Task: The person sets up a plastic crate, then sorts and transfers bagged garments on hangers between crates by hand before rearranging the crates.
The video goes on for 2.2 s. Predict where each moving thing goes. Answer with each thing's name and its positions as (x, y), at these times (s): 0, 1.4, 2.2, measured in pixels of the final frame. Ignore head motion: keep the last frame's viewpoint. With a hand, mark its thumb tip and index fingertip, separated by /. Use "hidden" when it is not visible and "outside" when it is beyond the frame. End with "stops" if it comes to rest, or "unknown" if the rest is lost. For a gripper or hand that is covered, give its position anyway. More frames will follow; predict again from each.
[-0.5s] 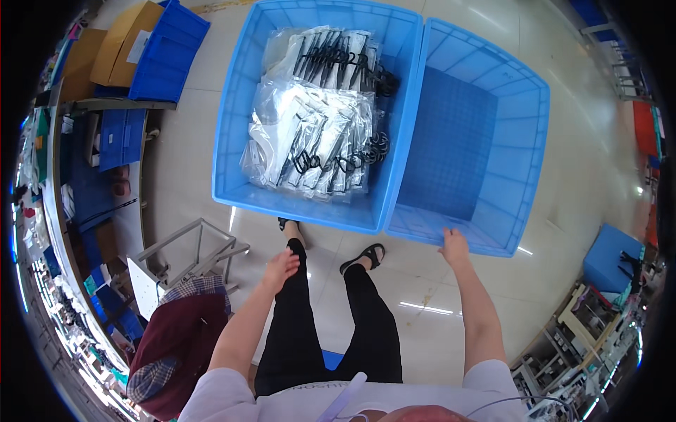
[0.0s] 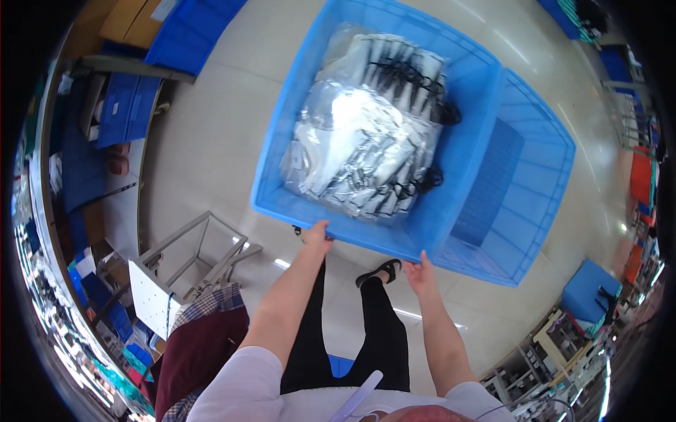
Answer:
blue plastic crate with bagged garments: (375, 129) (247, 75) (224, 58)
left hand: (327, 219)/(323, 217) (224, 175)/(220, 172) (336, 336)/(323, 317)
right hand: (417, 254)/(411, 254) (306, 186)/(303, 194) (427, 295)/(426, 271)

